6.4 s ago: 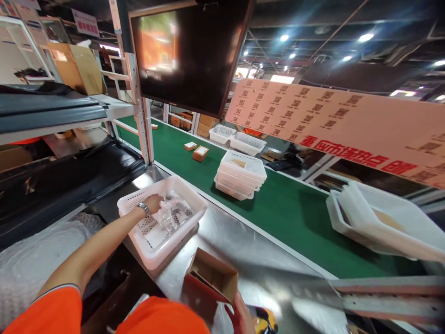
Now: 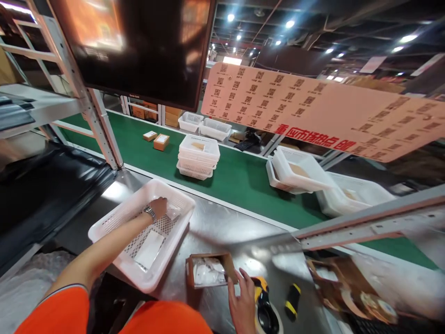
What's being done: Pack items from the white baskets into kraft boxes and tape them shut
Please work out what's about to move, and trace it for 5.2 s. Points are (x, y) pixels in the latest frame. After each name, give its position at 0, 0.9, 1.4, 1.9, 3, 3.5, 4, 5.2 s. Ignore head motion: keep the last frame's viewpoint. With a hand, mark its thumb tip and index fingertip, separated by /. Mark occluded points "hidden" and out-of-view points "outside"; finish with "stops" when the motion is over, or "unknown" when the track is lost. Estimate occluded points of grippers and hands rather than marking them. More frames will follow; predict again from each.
small kraft box: (211, 271) (210, 275) (211, 277) (213, 284) (216, 282) (211, 279) (210, 285) (217, 295)
small white plastic packet: (172, 211) (211, 249) (215, 275) (215, 279) (212, 282) (209, 280) hidden hidden
left hand: (165, 208)/(164, 206) (201, 253)/(204, 249) (205, 282)/(205, 273) (210, 289)/(213, 280) (204, 283)/(204, 266) (205, 291)/(200, 275) (206, 282)/(190, 259) (207, 266)/(207, 261)
right hand: (229, 279)/(232, 271) (219, 288)/(218, 294) (223, 294)/(217, 297) (222, 290)/(219, 294) unknown

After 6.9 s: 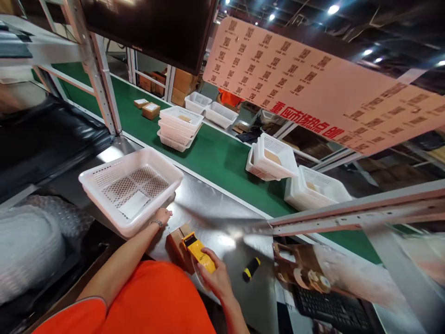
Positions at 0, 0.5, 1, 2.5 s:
right hand: (198, 266)/(198, 252) (199, 267)/(199, 253) (202, 276)/(201, 260) (211, 277)/(203, 261)

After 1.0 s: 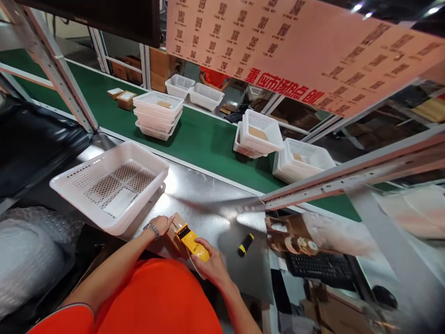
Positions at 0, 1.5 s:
small kraft box: (179, 236) (170, 231)
left hand: (174, 217)/(168, 228) (150, 240)/(160, 215)

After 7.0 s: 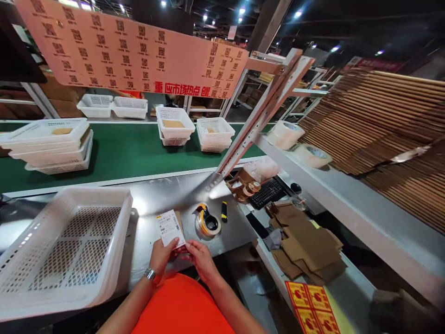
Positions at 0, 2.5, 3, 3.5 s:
white shipping label: (170, 230) (203, 250) (169, 232) (174, 230)
left hand: (181, 237)/(178, 239) (199, 260)/(200, 266) (160, 253)/(158, 261) (161, 247)/(158, 256)
right hand: (186, 243)/(182, 246) (197, 256)/(194, 255) (168, 236)/(177, 240) (181, 231)/(185, 224)

